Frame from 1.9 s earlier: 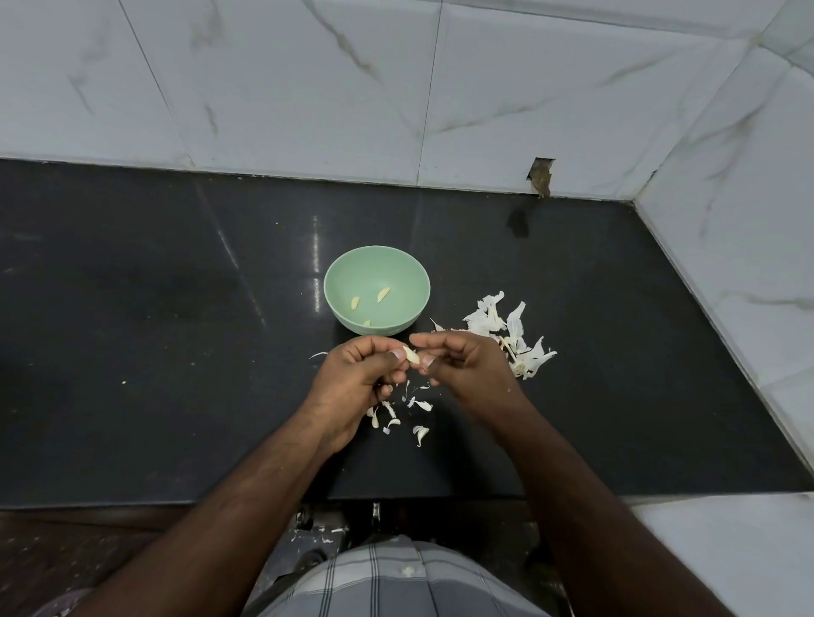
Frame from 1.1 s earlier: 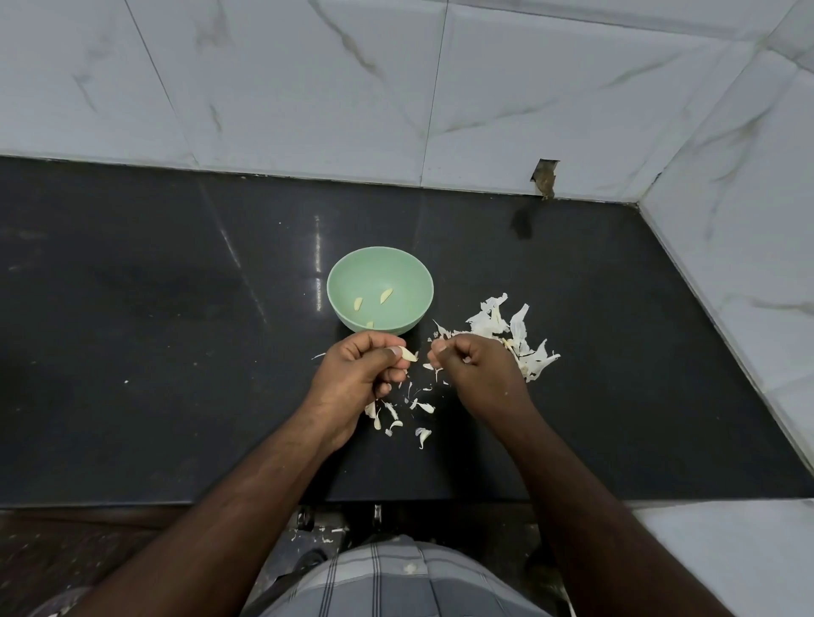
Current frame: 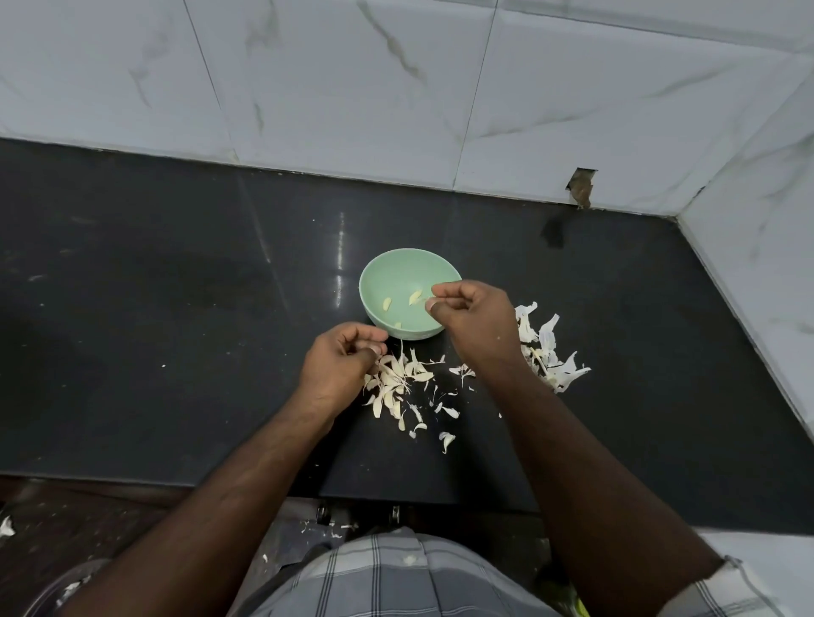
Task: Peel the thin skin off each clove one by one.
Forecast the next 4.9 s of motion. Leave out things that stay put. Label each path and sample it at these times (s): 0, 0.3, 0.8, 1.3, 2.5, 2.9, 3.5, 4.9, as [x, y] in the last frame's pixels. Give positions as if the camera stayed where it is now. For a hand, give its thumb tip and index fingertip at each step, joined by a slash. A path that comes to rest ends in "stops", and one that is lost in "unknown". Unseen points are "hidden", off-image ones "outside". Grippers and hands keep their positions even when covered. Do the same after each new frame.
pale garlic clove: [429, 303] [413, 290] stops
small thin garlic clove: hidden hidden [442, 385] [435, 370] [447, 371] [443, 367] [445, 372] [438, 366]
left hand: [373, 348]/[385, 337] [398, 362]/[404, 356] [417, 365]/[422, 360] [426, 372]/[431, 376] [439, 368]/[444, 369] [437, 370]/[439, 368] [437, 372]/[442, 378] [430, 367]/[435, 363]
right hand: [429, 300]/[431, 293] [445, 388]/[448, 387] [450, 385]/[447, 387] [435, 372]/[437, 374] [453, 369]/[449, 352] [443, 372]/[446, 364] [452, 373]/[447, 375] [467, 360]/[467, 361]

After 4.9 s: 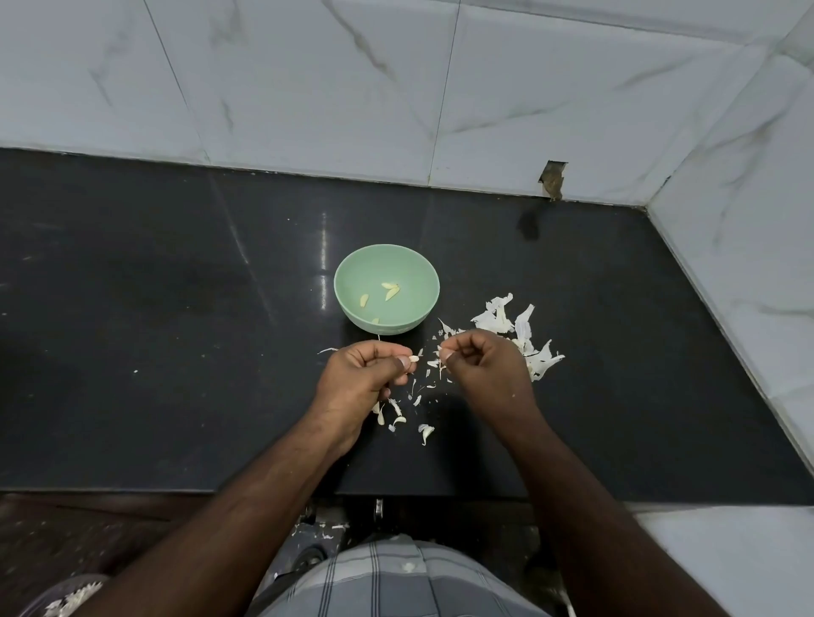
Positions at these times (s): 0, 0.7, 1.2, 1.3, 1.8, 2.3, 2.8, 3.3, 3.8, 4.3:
small thin garlic clove: [413, 359] [415, 367] [417, 371] [417, 370] [414, 360] [408, 361] [411, 363] [411, 363] [420, 322] [359, 297]
left hand: [406, 360]/[410, 355] [411, 364]/[413, 360] [412, 373]/[407, 358] [412, 371]/[408, 358] [408, 360]/[402, 355] [403, 357]/[400, 351] [407, 359]/[404, 354] [407, 364]/[406, 355] [378, 366]/[392, 354] [396, 379]/[398, 379]
right hand: [442, 352]/[442, 353] [415, 369]/[421, 371] [423, 377]/[419, 376] [424, 375]/[419, 373] [422, 367]/[415, 348] [415, 358]/[410, 344] [415, 363]/[409, 367] [425, 364]/[412, 354] [422, 323]/[422, 319] [437, 438]/[425, 426]

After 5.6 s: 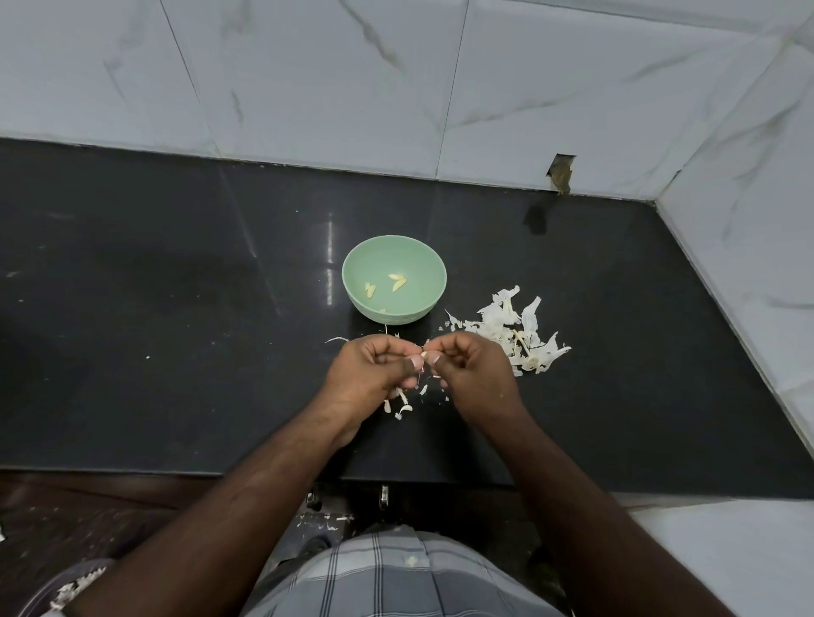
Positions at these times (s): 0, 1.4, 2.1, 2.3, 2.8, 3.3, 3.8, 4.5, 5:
curved garlic clove: [424, 356] [415, 345] [421, 346] [419, 346] [417, 342] [417, 336] [416, 331] [419, 338] [418, 339]
left hand: [420, 361]/[419, 358] [415, 346]/[414, 337] [416, 346]/[418, 338] [417, 343]/[418, 333] [417, 342]/[423, 341] [412, 337]/[421, 338] [412, 344]/[416, 328] [416, 348]/[419, 341] [415, 348]/[419, 347]
right hand: [429, 355]/[423, 355] [417, 346]/[412, 337] [415, 350]/[416, 341] [413, 347]/[413, 340] [420, 344]/[413, 340] [416, 347]/[412, 334] [420, 334]/[418, 328] [425, 340]/[428, 326] [426, 343]/[418, 330]

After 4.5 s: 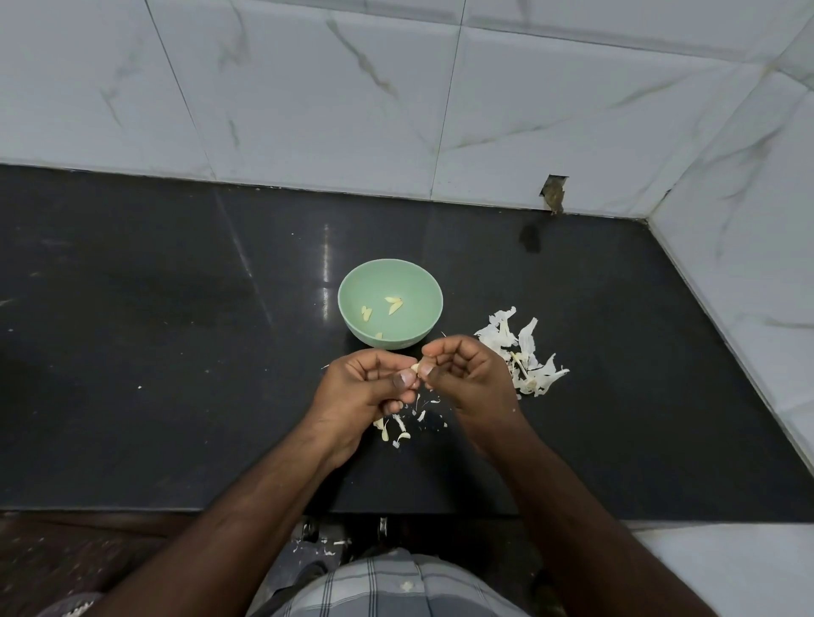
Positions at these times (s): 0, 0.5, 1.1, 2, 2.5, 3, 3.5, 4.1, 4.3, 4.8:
right hand: [422, 368]/[425, 354] [423, 371]/[415, 358] [423, 381]/[418, 382] [420, 386]/[415, 386] [415, 379]/[414, 374] [420, 378]/[420, 360] [440, 372]/[428, 364] [418, 367]/[418, 351] stops

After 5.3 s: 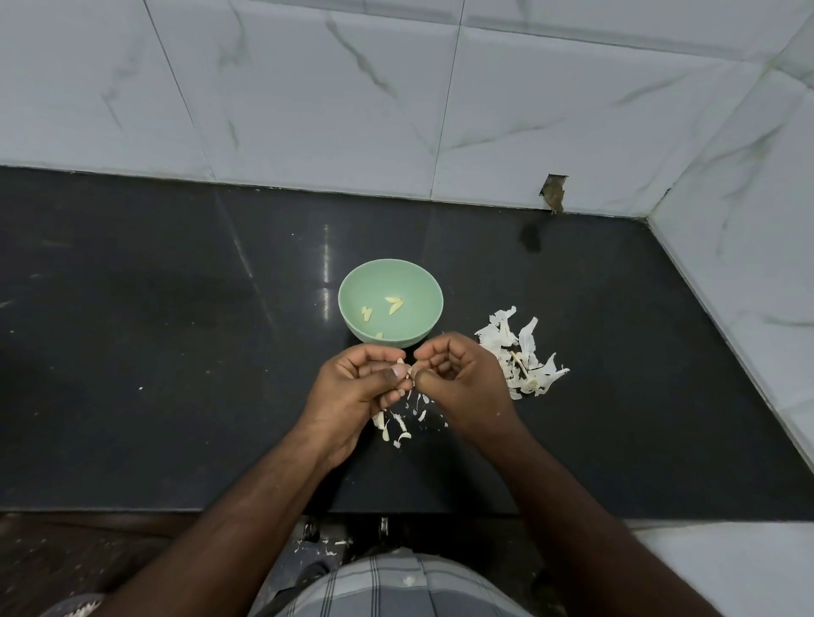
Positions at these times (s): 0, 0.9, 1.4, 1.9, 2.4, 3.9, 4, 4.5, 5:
right hand: [418, 376]/[416, 360] [412, 372]/[405, 373] [416, 378]/[409, 376] [426, 377]/[422, 348] [409, 383]/[405, 374] [420, 379]/[422, 360] [421, 378]/[423, 360] [457, 378]/[445, 363] [414, 381]/[399, 376]

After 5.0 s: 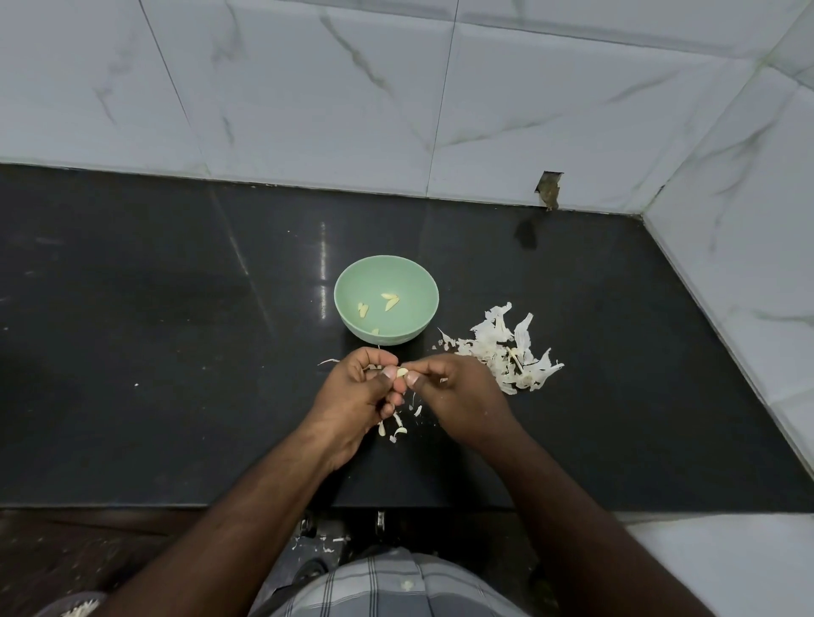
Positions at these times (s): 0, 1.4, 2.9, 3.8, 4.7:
curved garlic clove: [402, 373] [364, 310] stops
plump garlic clove: hidden hidden [427, 380] [395, 375] [387, 360]
left hand: [394, 371]/[398, 365] [345, 369]/[347, 358] [418, 382]/[420, 392] [386, 379]/[394, 369] [384, 369]/[392, 364]
right hand: [409, 376]/[395, 371] [417, 374]/[412, 366] [436, 380]/[432, 381] [401, 379]/[394, 377] [415, 371]/[413, 369]

